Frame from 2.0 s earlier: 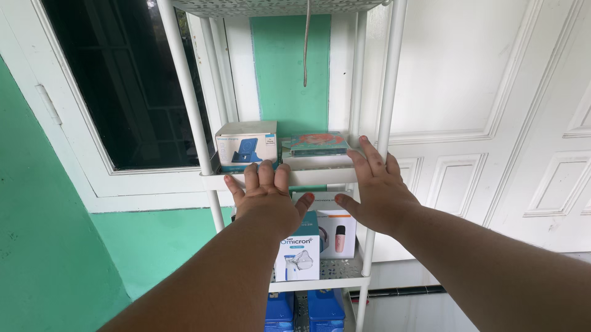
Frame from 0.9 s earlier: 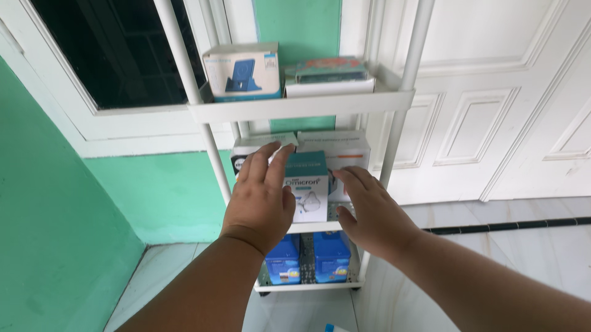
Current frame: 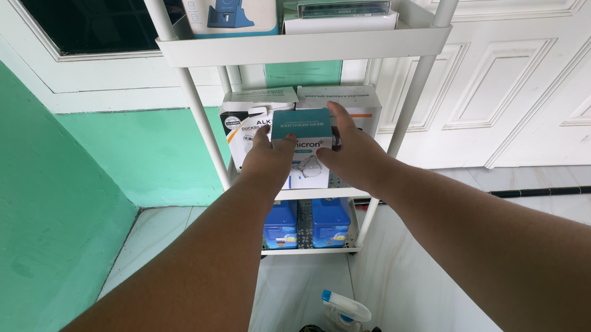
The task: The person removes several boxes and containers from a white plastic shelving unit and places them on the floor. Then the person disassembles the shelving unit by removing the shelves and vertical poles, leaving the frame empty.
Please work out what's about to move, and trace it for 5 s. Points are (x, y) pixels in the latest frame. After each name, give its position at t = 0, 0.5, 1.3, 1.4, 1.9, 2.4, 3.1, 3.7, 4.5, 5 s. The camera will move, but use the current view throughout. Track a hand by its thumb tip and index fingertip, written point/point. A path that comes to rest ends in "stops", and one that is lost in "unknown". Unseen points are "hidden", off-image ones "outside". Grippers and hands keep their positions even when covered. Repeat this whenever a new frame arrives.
teal and white nebulizer box: (303, 148) (309, 139) (579, 266) (570, 259) (478, 233) (450, 205) (459, 219) stops
white karaoke speaker box: (351, 113) (351, 113) (351, 113) (351, 113) (351, 113) (351, 113) (351, 113) (351, 113) (342, 125) (348, 130)
left hand: (289, 140)/(267, 130) (293, 131)/(269, 121) (484, 221)/(430, 188) (478, 221)/(428, 180) (426, 215)/(401, 189) (409, 216)/(388, 192) (409, 214)/(394, 196) (360, 181)/(357, 176) (320, 131)/(294, 103) (306, 111)/(291, 114)
right hand: (319, 155)/(333, 107) (316, 146)/(333, 109) (501, 248)/(492, 210) (498, 253)/(497, 221) (467, 260)/(477, 222) (447, 234)/(456, 202) (448, 233)/(457, 202) (447, 191)/(447, 175) (348, 142)/(385, 85) (349, 159)/(394, 110)

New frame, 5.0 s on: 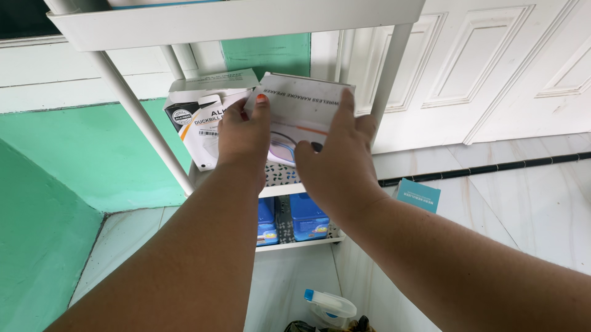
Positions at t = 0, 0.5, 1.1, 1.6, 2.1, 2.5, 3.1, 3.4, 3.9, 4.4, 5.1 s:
white karaoke speaker box: (301, 118) (293, 130) (321, 171) (466, 234) (491, 257) (463, 230) (458, 234) (446, 263) stops
Alkindo face mask box: (203, 120) (203, 120) (203, 120) (203, 120) (203, 120) (203, 120) (203, 120) (203, 120) (203, 120) (203, 120) (226, 124)
left hand: (262, 100)/(250, 104) (241, 99)/(241, 118) (285, 57)/(272, 109) (438, 159)/(395, 160) (422, 200)/(395, 194) (407, 205)/(388, 199) (405, 189)/(381, 173) (399, 186)/(389, 182) (282, 143)/(284, 145) (210, 154)/(190, 120) (225, 123)/(174, 90)
right hand: (307, 150)/(353, 94) (289, 173)/(351, 97) (338, 181)/(368, 138) (471, 236)/(475, 203) (483, 266)/(513, 268) (453, 237)/(492, 252) (451, 245)/(486, 246) (456, 215)/(481, 192) (379, 191)/(375, 185) (293, 159)/(281, 131) (240, 141)/(240, 86)

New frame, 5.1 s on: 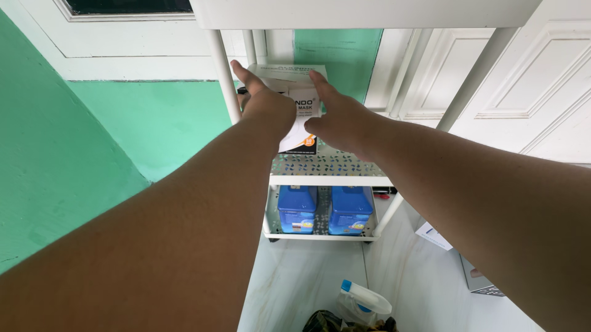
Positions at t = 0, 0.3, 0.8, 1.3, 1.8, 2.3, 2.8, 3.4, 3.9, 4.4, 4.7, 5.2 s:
Alkindo face mask box: (292, 109) (310, 116) (349, 124) (368, 195) (506, 271) (494, 276) (483, 278) (491, 284) stops
left hand: (287, 108)/(244, 70) (298, 117)/(254, 64) (329, 114)/(308, 74) (355, 153)/(328, 125) (494, 227)/(470, 192) (448, 236)/(444, 214) (431, 230)/(433, 218) (407, 201)/(414, 191) (365, 16)/outside (378, 2)/outside (376, 7)/(367, 36) outside
right hand: (309, 127)/(315, 72) (326, 132)/(337, 82) (381, 138)/(384, 87) (394, 178)/(410, 151) (532, 250)/(554, 236) (504, 284)/(522, 281) (480, 290)/(507, 294) (500, 263)/(509, 259) (573, 24)/(580, 19) outside outside/(437, 14) outside

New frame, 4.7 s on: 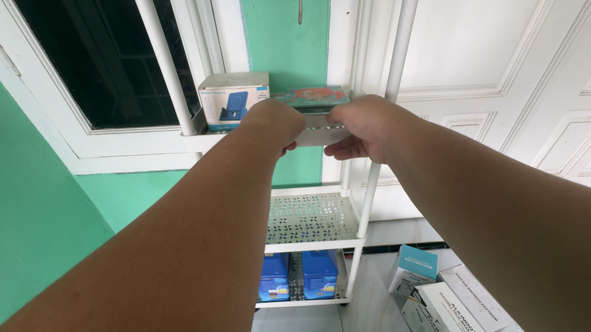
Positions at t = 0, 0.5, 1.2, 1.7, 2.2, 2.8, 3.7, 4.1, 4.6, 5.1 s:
stack of CD cases with teal and red cover: (314, 99) (320, 96) (320, 99) (323, 109) (502, 206) (486, 271) (466, 300) (476, 307) stops
flat white box with green print: (316, 119) (316, 119) (316, 119) (316, 119) (316, 119) (316, 119) (316, 119) (316, 119) (316, 119) (310, 105)
left hand: (290, 124)/(291, 138) (301, 106)/(290, 96) (307, 101)/(297, 82) (289, 70)/(299, 91) (440, 190)/(416, 155) (449, 251)/(410, 219) (406, 247)/(399, 232) (405, 205)/(403, 192) (292, 127)/(288, 106) (290, 114)/(279, 105)
right hand: (330, 117)/(331, 123) (338, 99)/(325, 89) (336, 111)/(327, 96) (347, 121)/(343, 99) (550, 142)/(529, 152) (507, 284)/(493, 281) (479, 315)/(491, 322) (500, 266)/(508, 259) (386, 122)/(380, 104) (335, 107)/(339, 98)

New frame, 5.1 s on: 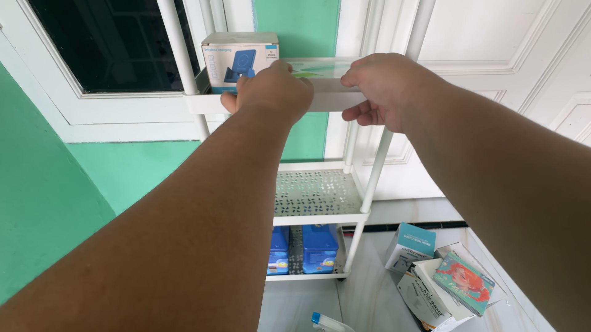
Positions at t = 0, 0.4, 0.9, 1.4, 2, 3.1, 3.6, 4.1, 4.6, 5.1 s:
flat white box with green print: (320, 75) (323, 69) (467, 73) (492, 242) (470, 284) hidden (449, 281) stops
white and blue wireless charger box: (240, 61) (240, 61) (240, 61) (240, 61) (240, 61) (240, 61) (247, 59) (274, 40) (333, 62) (510, 93)
left hand: (299, 84)/(286, 75) (298, 72)/(279, 57) (427, 51)/(412, 66) (465, 211)/(465, 196) (414, 225)/(422, 220) (245, 78)/(233, 54) (259, 80)/(202, 46) (260, 44)/(221, 34) (300, 22)/(267, 47) (527, 77)/(473, 39)
right hand: (347, 78)/(351, 70) (355, 70)/(368, 51) (534, 42)/(562, 34) (537, 253)/(534, 254) (499, 302)/(508, 313) (306, 96)/(307, 69) (265, 71)/(276, 68) (297, 55)/outside (386, 28)/(387, 23) outside/(540, 88)

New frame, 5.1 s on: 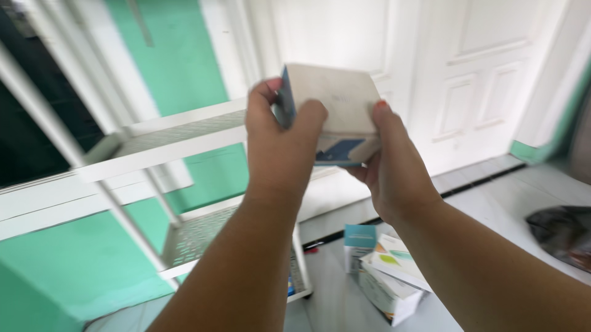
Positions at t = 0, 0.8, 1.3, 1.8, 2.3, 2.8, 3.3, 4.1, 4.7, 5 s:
white and blue wireless charger box: (332, 113) (410, 250) (410, 254) (415, 251) stops
blue plastic container: (291, 284) (291, 284) (291, 284) (291, 284) (291, 284) (291, 284) (273, 268) (263, 262) (264, 297) (235, 320)
left hand: (317, 106)/(288, 83) (365, 236)/(355, 220) (366, 241)/(359, 225) (339, 241)/(337, 231) (256, 275)/(257, 270) (223, 290)/(214, 270) (227, 295)/(217, 276) (237, 283)/(233, 269) (259, 322)/(250, 258) outside/(224, 282)
right hand: (380, 102)/(353, 104) (422, 242)/(436, 250) (420, 247)/(440, 253) (410, 236)/(438, 225) (308, 262)/(314, 262) (272, 271)/(293, 238) (265, 274)/(297, 239) (258, 271)/(286, 235) (270, 317)/(274, 255) outside/(234, 283)

